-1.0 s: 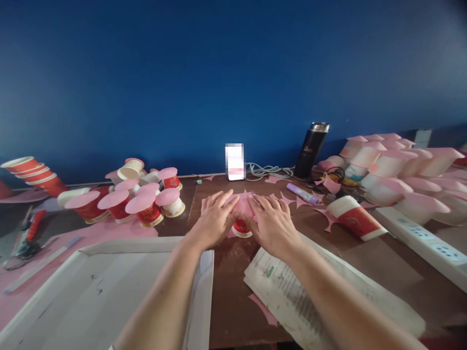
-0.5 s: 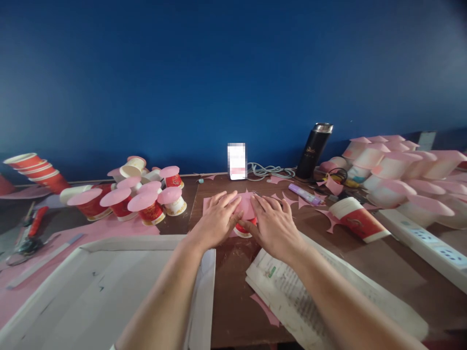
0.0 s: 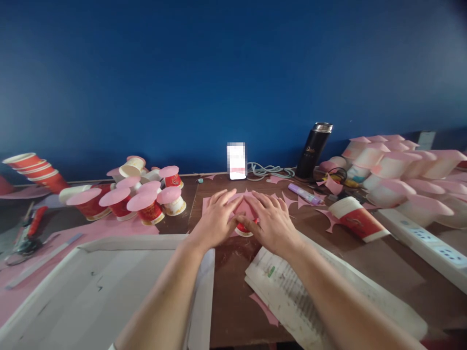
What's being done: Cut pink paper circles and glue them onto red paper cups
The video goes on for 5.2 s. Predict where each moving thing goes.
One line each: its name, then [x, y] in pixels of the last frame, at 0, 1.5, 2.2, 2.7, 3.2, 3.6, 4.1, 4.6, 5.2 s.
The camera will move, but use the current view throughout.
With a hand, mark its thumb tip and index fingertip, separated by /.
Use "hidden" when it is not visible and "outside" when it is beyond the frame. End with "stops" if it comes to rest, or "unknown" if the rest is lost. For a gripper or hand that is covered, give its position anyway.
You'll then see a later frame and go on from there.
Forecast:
red paper cup with pink circle top: [244, 217] [244, 217] [248, 215] [234, 203] [233, 202] [233, 201] [234, 202] [235, 202] [242, 198]
left hand: [243, 215]/[242, 197] [245, 213]/[242, 194] [252, 234]/[246, 215] [238, 211]/[227, 190] [236, 209]/[228, 191] [238, 209]/[227, 193] [239, 210]/[230, 194] [240, 210]/[230, 194] [245, 212]/[233, 191]
right hand: [242, 215]/[246, 196] [245, 213]/[250, 196] [271, 190]/[270, 182] [274, 187]/[264, 190] [244, 210]/[247, 188] [242, 212]/[249, 185] [242, 208]/[247, 188] unknown

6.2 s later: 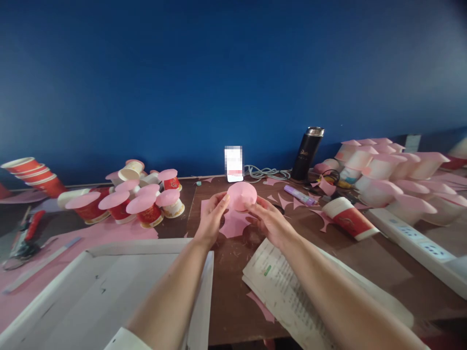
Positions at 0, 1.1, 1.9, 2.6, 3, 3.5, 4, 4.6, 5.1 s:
left hand: [226, 197]/[230, 193] [230, 200]/[234, 205] [226, 204]/[222, 206] [230, 207]/[226, 209] [230, 207]/[227, 209] [228, 204]/[225, 208] [226, 203]/[227, 207] [221, 194]/[228, 200] [232, 199]/[230, 197]
right hand: [247, 201]/[246, 194] [254, 200]/[249, 199] [253, 196]/[251, 204] [251, 200]/[250, 204] [251, 200]/[249, 203] [254, 196]/[253, 202] [247, 200]/[244, 200] stops

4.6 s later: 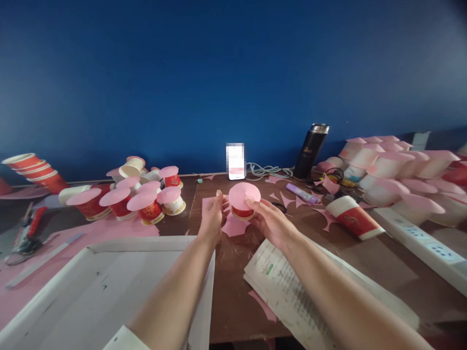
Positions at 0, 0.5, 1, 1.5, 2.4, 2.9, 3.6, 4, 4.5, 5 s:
red paper cup with pink circle top: [244, 201] [243, 202] [244, 202] [244, 202] [243, 203] [242, 206] [243, 211] [246, 216] stops
left hand: [222, 192]/[229, 198] [234, 197]/[232, 195] [235, 199]/[233, 195] [240, 202]/[236, 193] [235, 197]/[236, 193] [231, 197]/[233, 195] [235, 198]/[235, 197] [241, 203]/[239, 200] [241, 204]/[240, 201] unknown

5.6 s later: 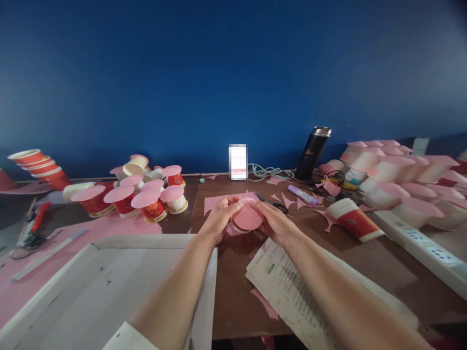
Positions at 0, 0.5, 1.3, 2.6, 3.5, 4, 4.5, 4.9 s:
red paper cup with pink circle top: [247, 215] [244, 212] [242, 211] [243, 206] stops
left hand: [243, 202]/[241, 199] [239, 198]/[239, 198] [235, 197]/[234, 198] [240, 196]/[237, 196] [245, 201]/[241, 199] stops

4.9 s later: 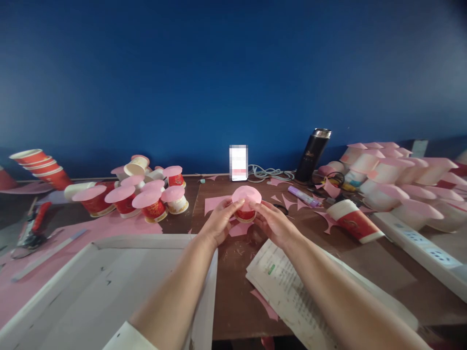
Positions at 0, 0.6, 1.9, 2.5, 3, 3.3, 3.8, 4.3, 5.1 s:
red paper cup with pink circle top: [246, 204] [246, 205] [244, 207] [242, 209] [243, 208] [247, 214] [250, 217] stops

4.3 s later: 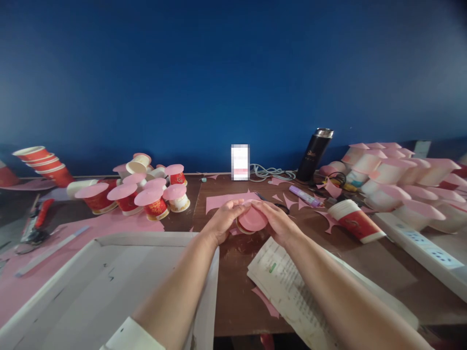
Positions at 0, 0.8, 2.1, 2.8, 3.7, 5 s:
red paper cup with pink circle top: [252, 218] [252, 218] [246, 211] [245, 210] [243, 207] [248, 204]
left hand: [248, 203]/[248, 199] [250, 203]/[251, 201] [240, 197]/[243, 198] [239, 195]/[242, 198] [239, 194]/[242, 198] [246, 202]/[244, 198]

